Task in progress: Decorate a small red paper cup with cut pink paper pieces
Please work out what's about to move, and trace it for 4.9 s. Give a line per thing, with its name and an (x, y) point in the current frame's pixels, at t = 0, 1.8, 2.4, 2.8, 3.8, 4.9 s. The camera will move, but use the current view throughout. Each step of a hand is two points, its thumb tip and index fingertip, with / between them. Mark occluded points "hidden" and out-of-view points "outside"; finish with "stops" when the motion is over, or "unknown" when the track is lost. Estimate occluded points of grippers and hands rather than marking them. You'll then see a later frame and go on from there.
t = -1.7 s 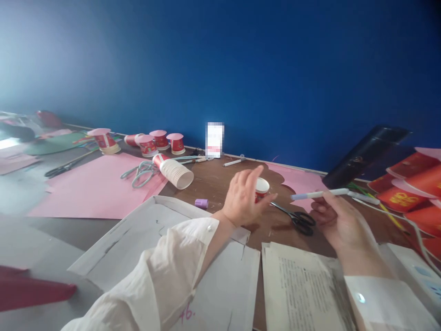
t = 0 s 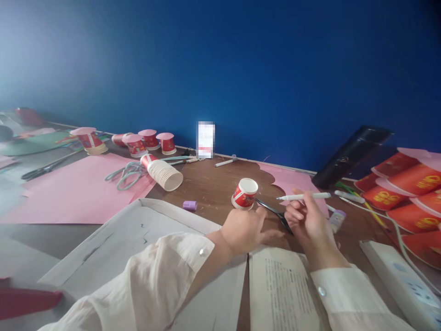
small red paper cup: (245, 194) (246, 184) (247, 187) (248, 189) (253, 190) (272, 190)
white marker pen: (305, 196) (261, 233) (265, 225) (292, 209) (304, 209) (310, 201)
left hand: (280, 230)/(265, 218) (248, 178)/(245, 182) unknown
right hand: (305, 188)/(294, 191) (263, 234)/(244, 229) (266, 225)/(250, 219) (283, 211)/(274, 200) (288, 198)/(287, 194) (298, 195)/(304, 187)

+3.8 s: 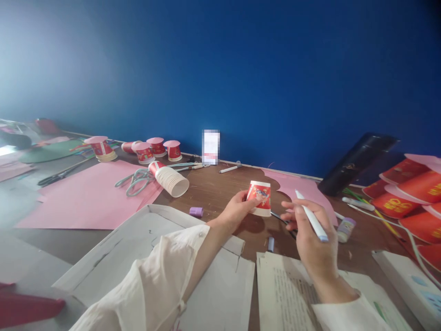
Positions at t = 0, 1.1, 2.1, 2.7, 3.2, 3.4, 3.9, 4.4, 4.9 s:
small red paper cup: (260, 198) (278, 197) (265, 193) stops
white marker pen: (311, 217) (317, 209) (294, 216) (294, 216) (292, 216) (292, 216) (296, 216) stops
left hand: (265, 197)/(260, 195) (265, 205)/(268, 207) (261, 206)/(266, 204) stops
right hand: (295, 206)/(294, 201) (304, 203)/(310, 195) (281, 213)/(278, 205) stops

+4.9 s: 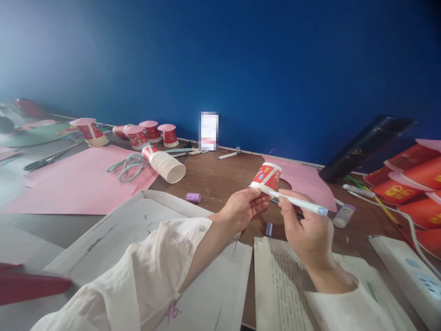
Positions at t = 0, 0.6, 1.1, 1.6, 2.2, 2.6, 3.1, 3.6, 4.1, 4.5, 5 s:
small red paper cup: (267, 178) (267, 179) (267, 179) (267, 179) (267, 180) (267, 180) (270, 178) (288, 193) (274, 184) (269, 180) (268, 180)
white marker pen: (298, 201) (300, 201) (301, 202) (305, 201) (305, 201) (306, 200) (322, 200) (316, 204) (328, 197) (300, 202) (297, 201)
left hand: (260, 190)/(266, 189) (259, 190)/(266, 189) (257, 190)/(265, 189) (256, 188)/(264, 189) (256, 189)/(264, 190) (256, 188)/(263, 189) (253, 187)/(257, 187) (268, 191)/(273, 198) (264, 195)/(270, 196) (263, 193)/(267, 194) (262, 193)/(266, 194)
right hand: (283, 198)/(280, 191) (284, 198)/(281, 191) (285, 198)/(282, 192) (287, 197)/(284, 193) (287, 196)/(284, 192) (288, 197)/(285, 192) (306, 188)/(307, 186) (295, 185)/(286, 189) (314, 190)/(321, 179) (283, 201)/(280, 191) (282, 200)/(278, 191)

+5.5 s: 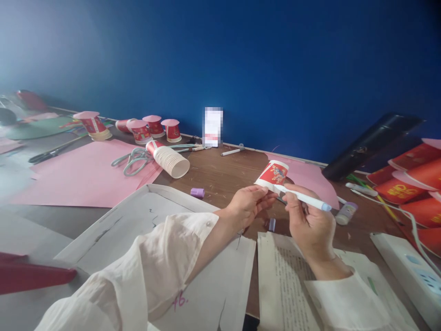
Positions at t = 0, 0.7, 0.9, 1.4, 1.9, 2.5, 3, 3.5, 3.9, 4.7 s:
small red paper cup: (273, 176) (274, 176) (274, 176) (274, 176) (274, 176) (274, 175) (274, 176) (275, 176) (274, 174) (291, 183)
white marker pen: (302, 197) (317, 198) (312, 197) (309, 196) (308, 196) (308, 196) (312, 196) (313, 197) (313, 196) (320, 199)
left hand: (266, 189)/(272, 189) (265, 187)/(271, 188) (266, 187)/(271, 189) (266, 187)/(271, 189) (265, 188)/(271, 189) (265, 188)/(271, 189) (265, 186)/(270, 188) (264, 186)/(270, 187) (264, 186)/(270, 186) (290, 197)/(294, 199)
right hand: (288, 196)/(285, 187) (301, 192)/(293, 188) (296, 193)/(291, 186) (294, 194)/(290, 186) (292, 194)/(288, 185) (292, 194)/(288, 186) (296, 193)/(291, 187) (297, 193)/(292, 186) (297, 193)/(292, 188) (307, 178)/(297, 179)

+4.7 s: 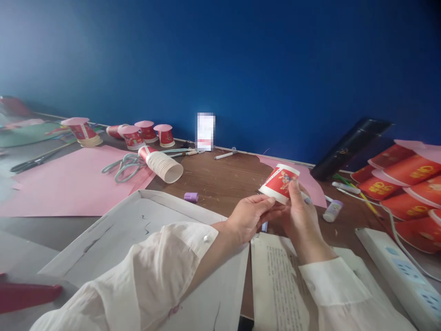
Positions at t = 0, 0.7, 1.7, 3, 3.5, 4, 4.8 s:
small red paper cup: (280, 184) (282, 184) (265, 177) (265, 178) (265, 178) (280, 179) (280, 184)
white marker pen: (307, 199) (309, 200) (296, 203) (293, 202) (297, 202) (315, 201) (319, 202)
left hand: (279, 198)/(283, 200) (272, 192)/(278, 193) (265, 190)/(267, 189) (266, 191)/(269, 190) (266, 191)/(269, 192) (273, 203)/(283, 203) (260, 190)/(261, 193)
right hand: (294, 179)/(286, 180) (300, 180)/(286, 179) (281, 199)/(278, 189) (279, 198)/(276, 189) (283, 198)/(281, 188) (308, 181)/(300, 180) (311, 181)/(296, 181)

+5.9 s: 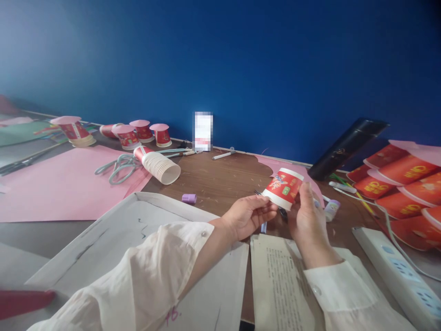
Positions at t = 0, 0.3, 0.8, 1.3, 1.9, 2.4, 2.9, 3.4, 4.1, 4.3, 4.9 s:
small red paper cup: (283, 188) (283, 188) (279, 185) (284, 189) (262, 176) stops
white marker pen: (317, 204) (318, 204) (314, 204) (310, 204) (314, 199) (291, 207) stops
left hand: (268, 199)/(272, 200) (264, 197)/(267, 199) (266, 198)/(269, 199) (270, 201)/(276, 201) (261, 191)/(264, 192) (262, 192)/(266, 192) (264, 191)/(266, 192) (264, 191)/(266, 193) (265, 192)/(267, 193) (266, 191)/(267, 194) (269, 192)/(268, 194)
right hand: (307, 182)/(293, 182) (311, 182)/(294, 185) (303, 183)/(292, 186) (297, 182)/(291, 183) (300, 192)/(299, 183) (278, 201)/(274, 192) stops

